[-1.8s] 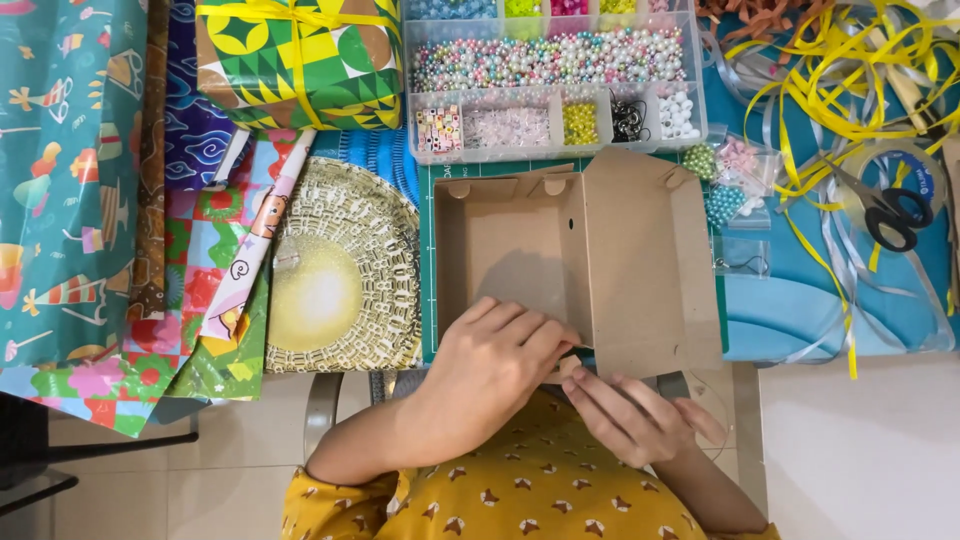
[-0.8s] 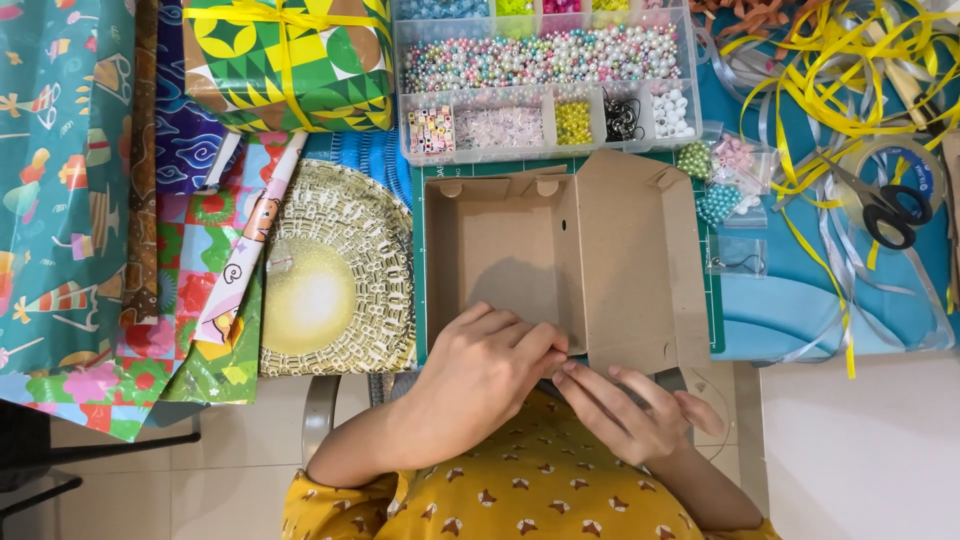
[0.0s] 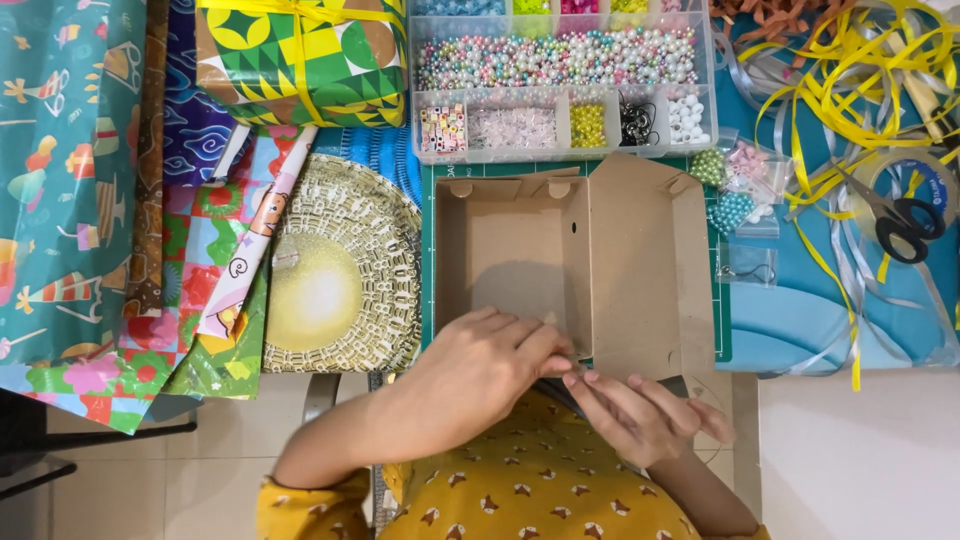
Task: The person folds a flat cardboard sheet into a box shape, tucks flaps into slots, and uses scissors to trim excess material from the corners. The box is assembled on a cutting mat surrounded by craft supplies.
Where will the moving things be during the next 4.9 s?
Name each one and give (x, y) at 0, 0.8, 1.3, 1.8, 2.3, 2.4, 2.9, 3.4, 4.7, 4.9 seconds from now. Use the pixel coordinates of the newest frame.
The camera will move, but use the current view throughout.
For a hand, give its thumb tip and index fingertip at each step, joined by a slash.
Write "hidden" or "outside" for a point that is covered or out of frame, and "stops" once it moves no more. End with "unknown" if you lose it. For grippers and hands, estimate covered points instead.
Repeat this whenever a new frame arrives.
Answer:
brown cardboard box with lid: (576, 264) (571, 260) (556, 264) (553, 263) (563, 262) (557, 265) stops
left hand: (572, 364)/(566, 345) (563, 341)/(564, 339) (556, 339)/(557, 332) (528, 370)/(499, 351) (480, 382)/(469, 377) (479, 377)/(469, 377) (455, 393)/(453, 365) (454, 382)/(471, 364) (456, 391)/(478, 373) (454, 390)/(474, 368)
right hand: (574, 372)/(575, 379) (579, 359)/(588, 357) (581, 363)/(588, 354) (611, 344)/(580, 350) (589, 344)/(592, 342) (560, 360)/(568, 363) (510, 389)/(505, 377) (496, 411)/(500, 394) (490, 404)/(503, 403) (495, 402)/(504, 402)

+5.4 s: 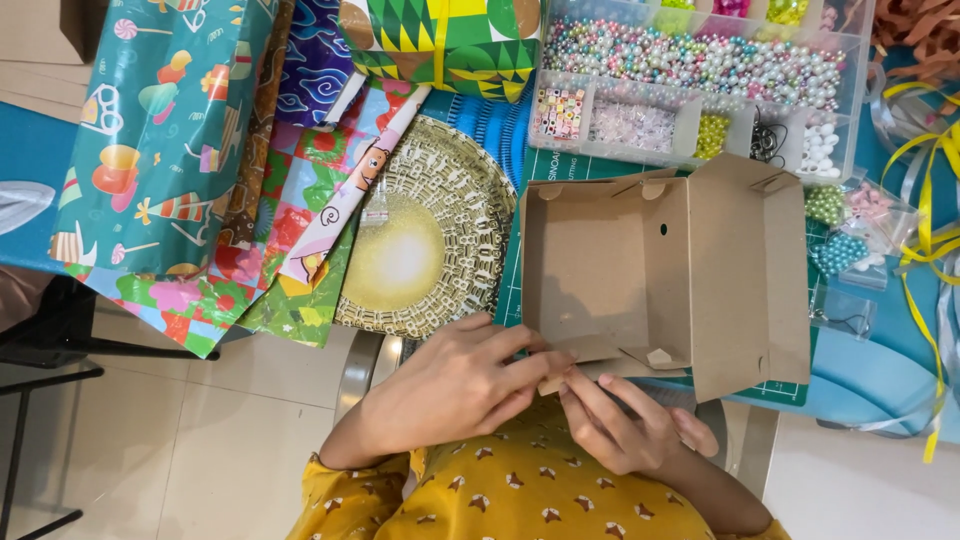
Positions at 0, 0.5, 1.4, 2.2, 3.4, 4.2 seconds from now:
brown cardboard box with lid: (666, 276) (666, 278) (673, 276) (674, 279) (682, 280) (689, 284)
black-handled scissors: hidden hidden hidden hidden outside (675, 463)
left hand: (539, 380)/(563, 360) (550, 377)/(546, 364) (564, 371)/(549, 368) (553, 390)/(577, 367) (553, 390)/(546, 373) (569, 398)/(557, 382)
right hand: (565, 398)/(573, 400) (552, 372)/(569, 392) (574, 383)/(576, 379) (569, 396)/(563, 388) outside (656, 488)/(664, 429)

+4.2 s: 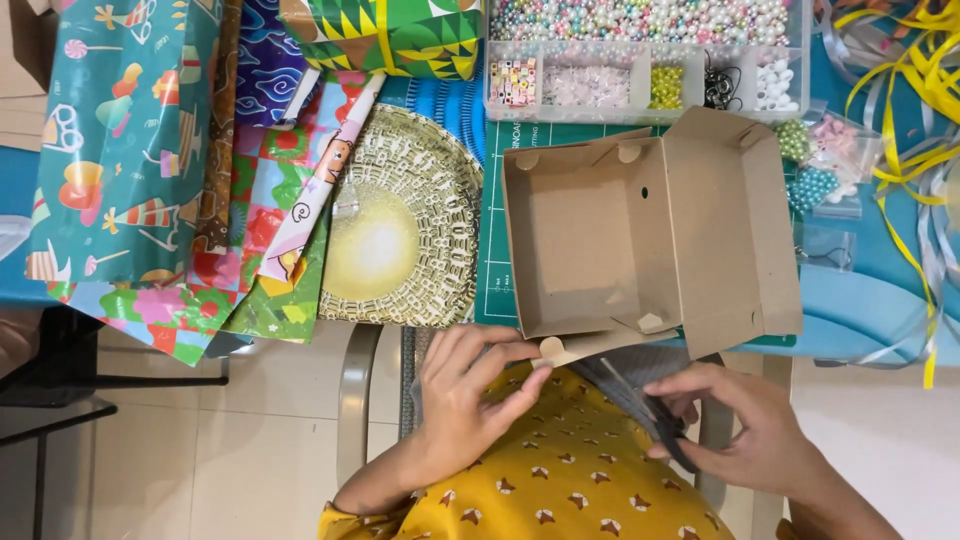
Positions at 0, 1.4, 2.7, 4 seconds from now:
brown cardboard box with lid: (653, 240) (635, 233) (631, 230) (626, 230)
black-handled scissors: (654, 415) (637, 373) (632, 349) (632, 347)
left hand: (549, 368)/(535, 354) (542, 358)/(537, 349) (539, 354)/(528, 346) (537, 352)/(523, 342)
right hand: (651, 450)/(652, 391) (657, 411)/(637, 361) (674, 384)/(640, 338) (672, 369)/(642, 340)

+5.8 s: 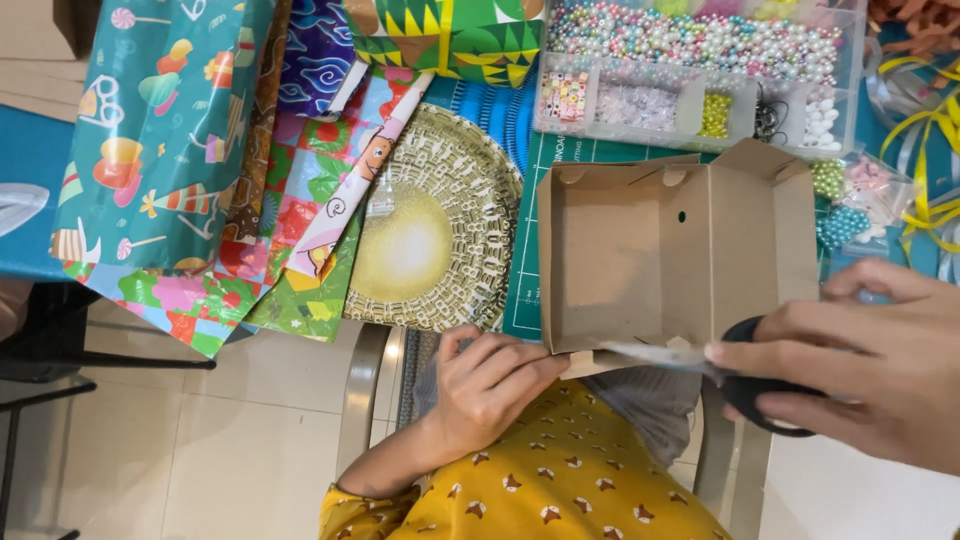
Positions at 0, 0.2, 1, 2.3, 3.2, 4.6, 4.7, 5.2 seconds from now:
brown cardboard box with lid: (678, 255) (671, 255) (683, 265) (679, 261) (668, 263) (658, 265) (647, 259) (616, 269)
black-handled scissors: (717, 366) hidden hidden hidden hidden outside stops
left hand: (566, 361)/(558, 365) (558, 373)/(545, 362) (556, 370)/(559, 338) (556, 362)/(578, 348) (577, 382)/(563, 347) (508, 292)/(497, 202) (498, 289)/(477, 201) (433, 271)/(510, 232)

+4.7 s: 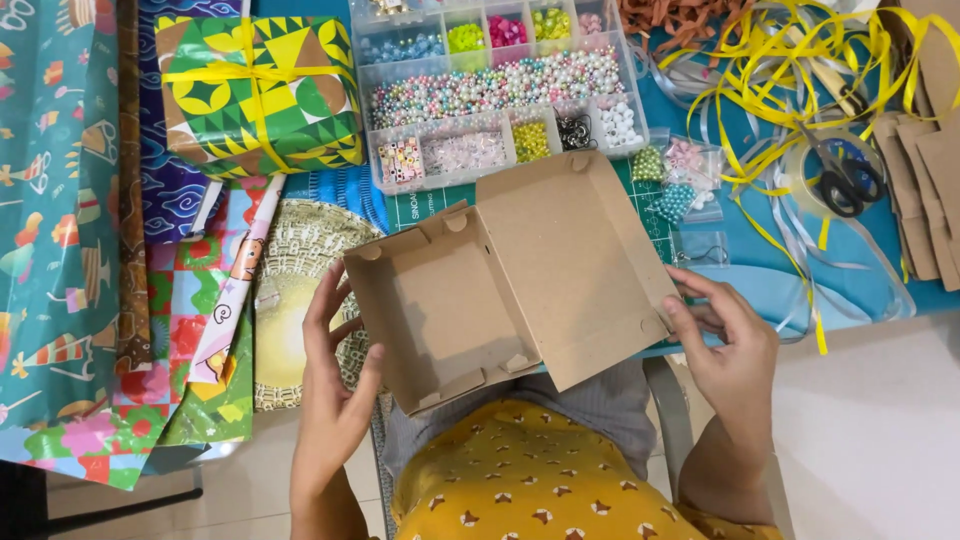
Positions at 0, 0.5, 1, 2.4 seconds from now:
brown cardboard box with lid: (507, 279) (497, 293) (564, 312) (600, 259)
left hand: (374, 345)/(335, 273) (333, 342)/(384, 289) (438, 399)/(417, 376) (488, 309)/(466, 231)
right hand: (668, 305)/(671, 274) (634, 321)/(643, 267) (706, 270)/(725, 241) (737, 261)/(746, 228)

